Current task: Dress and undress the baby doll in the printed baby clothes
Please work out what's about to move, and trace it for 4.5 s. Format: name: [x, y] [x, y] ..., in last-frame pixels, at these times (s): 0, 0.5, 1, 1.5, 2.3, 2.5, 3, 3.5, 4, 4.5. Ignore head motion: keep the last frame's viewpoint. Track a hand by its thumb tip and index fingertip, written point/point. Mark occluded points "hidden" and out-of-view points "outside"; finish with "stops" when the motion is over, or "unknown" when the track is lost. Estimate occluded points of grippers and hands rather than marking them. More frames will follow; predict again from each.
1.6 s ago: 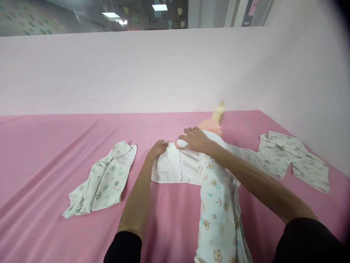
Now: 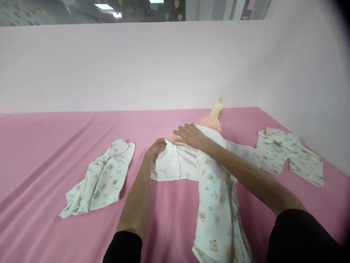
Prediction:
baby doll in printed pants: [214, 169] [215, 170] [208, 172] [208, 163] [209, 162] [207, 161] stops
white baby shirt: [178, 163] [178, 162] [176, 164] [173, 163] [235, 156] [236, 152] [239, 142] [240, 143] [242, 140] [237, 141]
right hand: [180, 138]/[177, 134] [183, 136]/[180, 134] [169, 141]/[167, 135] [205, 137]/[206, 130] [252, 144]/[259, 148] [263, 133]/[265, 140] [268, 114]/[269, 121] [267, 112]/[267, 120] [285, 106]/[284, 116] [274, 112]/[276, 120]

